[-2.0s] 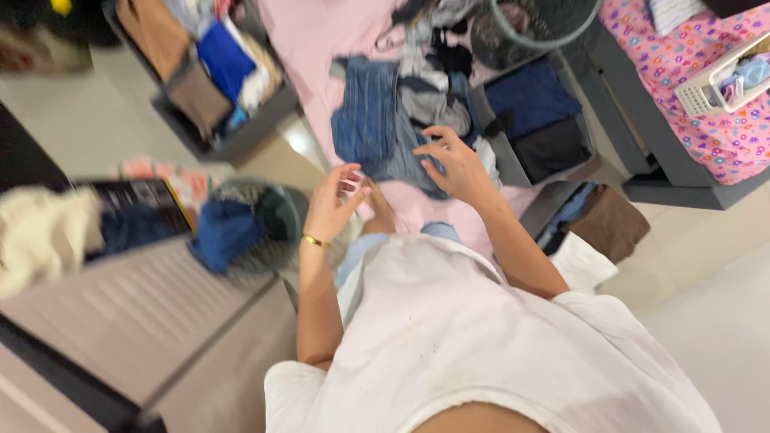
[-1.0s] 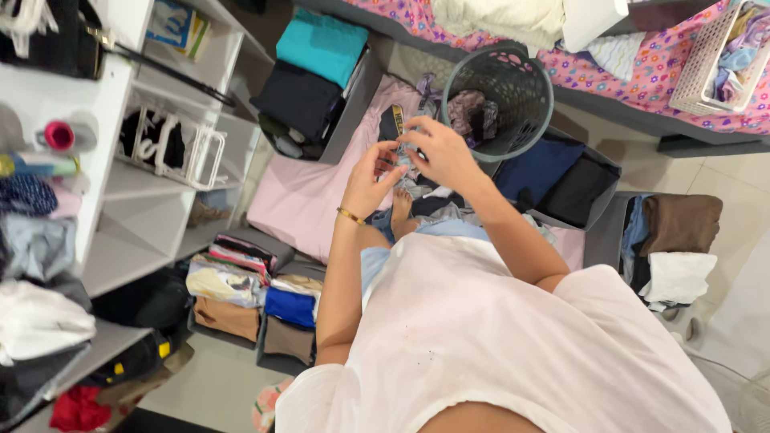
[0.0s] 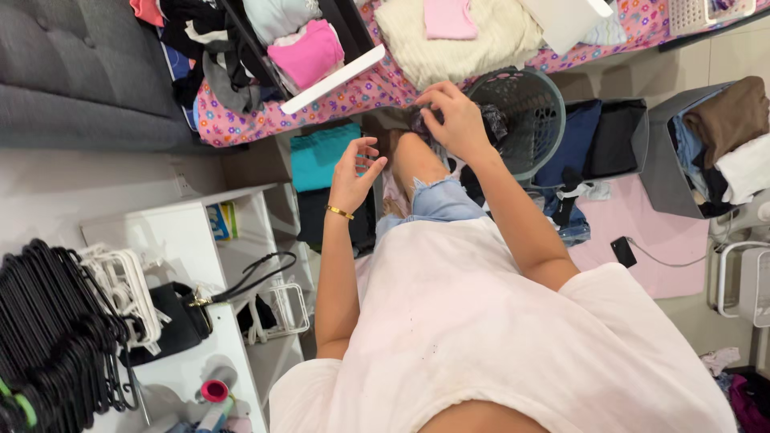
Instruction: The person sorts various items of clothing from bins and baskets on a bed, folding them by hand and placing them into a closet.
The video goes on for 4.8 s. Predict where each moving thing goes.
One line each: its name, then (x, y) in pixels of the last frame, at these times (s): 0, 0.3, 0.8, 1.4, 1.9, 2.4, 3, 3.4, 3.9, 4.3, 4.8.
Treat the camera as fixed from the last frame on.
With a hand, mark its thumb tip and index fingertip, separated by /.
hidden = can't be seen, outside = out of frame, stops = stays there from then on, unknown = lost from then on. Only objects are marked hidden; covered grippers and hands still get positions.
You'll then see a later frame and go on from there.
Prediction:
white ruffled garment: hidden outside outside outside outside outside (378, 10) outside outside outside (456, 16)
left hand: (385, 161)/(374, 142) (360, 112)/(349, 95) (340, 35)/(332, 32) outside outside outside (398, 37)/(395, 12) outside outside outside (441, 28)/(418, 35)
right hand: (425, 113)/(422, 106) (406, 30)/(400, 29) outside outside outside outside (404, 23)/outside outside outside outside (477, 15)/(488, 17)

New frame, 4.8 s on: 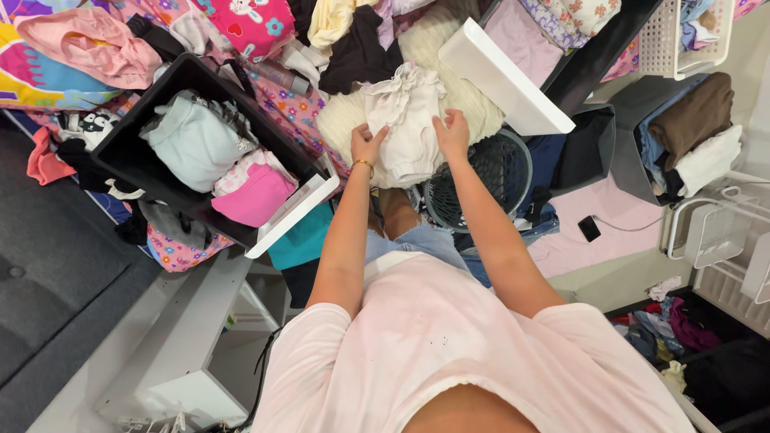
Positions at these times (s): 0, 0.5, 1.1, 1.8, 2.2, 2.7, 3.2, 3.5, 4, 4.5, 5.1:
white ruffled garment: (405, 124) (404, 119) (393, 117) (367, 140) (274, 175) (252, 191) (245, 197) stops
black garment: (359, 55) (359, 55) (359, 55) (359, 55) (359, 55) (359, 55) (359, 55) (348, 54) (318, 128) (358, 11) outside
lilac patterned garment: hidden hidden hidden hidden hidden hidden hidden (379, 16) (347, 143) (298, 117) (289, 118)
pale yellow garment: (334, 18) (334, 18) (334, 18) (334, 18) (334, 18) (334, 18) (334, 18) (334, 18) (334, 18) (334, 18) (343, 1)
left hand: (390, 126)/(366, 123) (388, 112)/(380, 121) (365, 126)/(367, 121) (350, 146)/(349, 145) (264, 208)/(263, 200) (256, 218)/(237, 226) (293, 179)/(281, 176) (337, 143)/(329, 134) (340, 122)/(325, 111) (303, 122)/(300, 117) (297, 125)/(286, 120)
right hand: (428, 116)/(441, 108) (423, 104)/(427, 103) (424, 103)/(419, 90) (389, 143)/(390, 136) (304, 163)/(300, 147) (275, 182)/(277, 164) (338, 130)/(333, 107) (358, 85)/(352, 39) (337, 118)/(327, 110) (371, 21)/(363, 16) (343, 69)/(340, 31)

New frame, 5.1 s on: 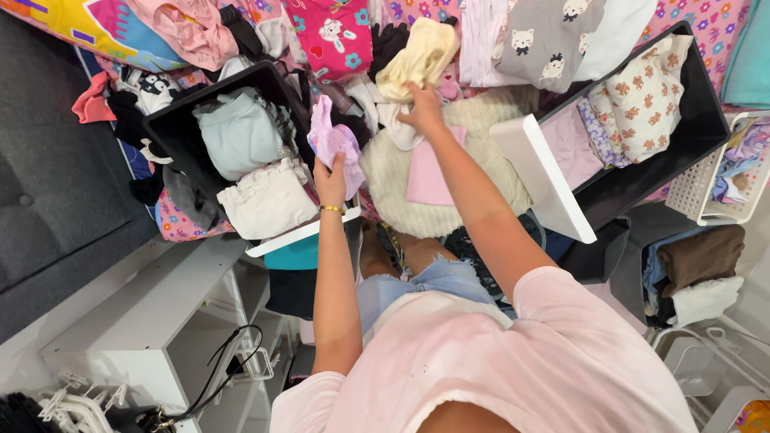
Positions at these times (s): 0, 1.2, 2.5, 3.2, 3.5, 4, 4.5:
white ruffled garment: (268, 200) (268, 200) (252, 254) (247, 258) (268, 196) (276, 190) (276, 190)
black drawer with white front: (247, 154) (247, 154) (234, 214) (216, 217) (248, 157) (261, 148) (261, 145)
black garment: (391, 46) (408, 49) (380, 96) stops
lilac patterned garment: (334, 144) (349, 120) (339, 126) stops
pale yellow garment: (417, 58) (357, 119) stops
left hand: (339, 153)/(331, 145) (345, 167)/(342, 157) (223, 273)/(216, 269) (225, 280)/(212, 277) (238, 215)/(225, 211) (237, 203)/(220, 199) (384, 180)/(383, 171)
right hand: (397, 115)/(406, 82) (376, 76)/(389, 59) (317, 229)/(322, 209) (302, 220)/(296, 200) (330, 173)/(327, 153) (351, 165)/(355, 153) (441, 166)/(465, 158)

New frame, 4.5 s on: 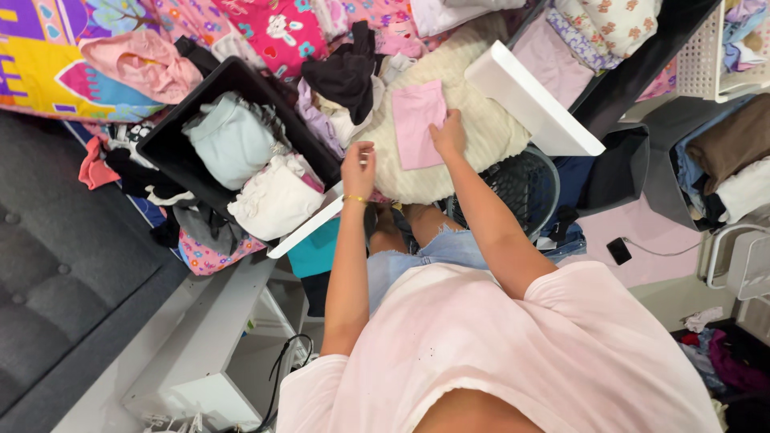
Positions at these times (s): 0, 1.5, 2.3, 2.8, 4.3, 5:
folded light pink garment: (419, 124) (423, 125) (435, 96) (421, 164) hidden hidden
grey cat-print garment: hidden outside (417, 124) (421, 117) (498, 231) (591, 370)
left hand: (373, 154)/(370, 146) (417, 117)/(395, 112) (408, 134)/(397, 122) (406, 131)/(386, 116) (489, 243)/(494, 201) (589, 355)/(597, 334)
right hand: (428, 126)/(450, 111) outside (436, 151)/(445, 136) (440, 136)/(451, 130) (498, 247)/(490, 225) (585, 379)/(579, 362)

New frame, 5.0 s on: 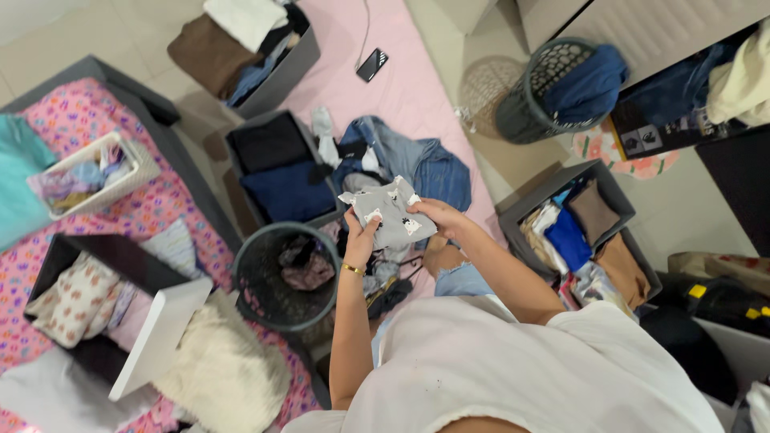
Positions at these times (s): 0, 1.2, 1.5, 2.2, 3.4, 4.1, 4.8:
grey cat-print garment: (390, 213) outside outside outside outside outside outside
left hand: (376, 217)/(359, 204) outside outside outside outside outside outside
right hand: (409, 209)/(402, 206) outside outside outside outside outside outside

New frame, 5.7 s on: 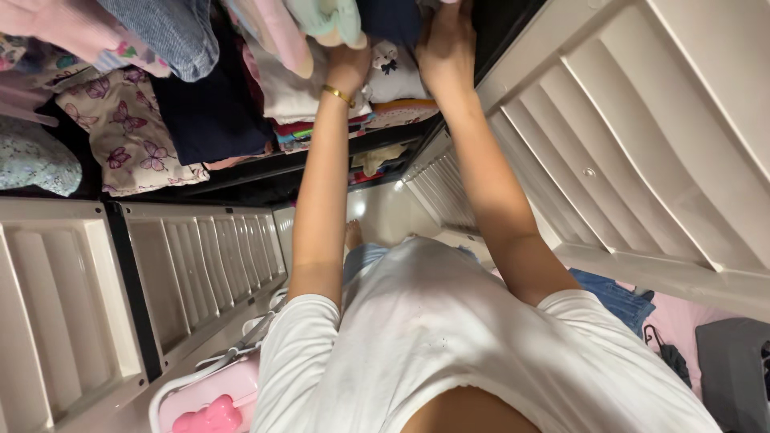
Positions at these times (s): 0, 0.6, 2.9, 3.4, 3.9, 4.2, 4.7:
grey cat-print garment: (392, 70) (386, 47) outside hidden hidden hidden hidden
left hand: (368, 32)/(367, 26) (321, 31)/(327, 31) unknown
right hand: (431, 12)/outside (470, 3)/outside outside outside (322, 33)/outside (372, 93)/(386, 79) (430, 128)/(440, 103)

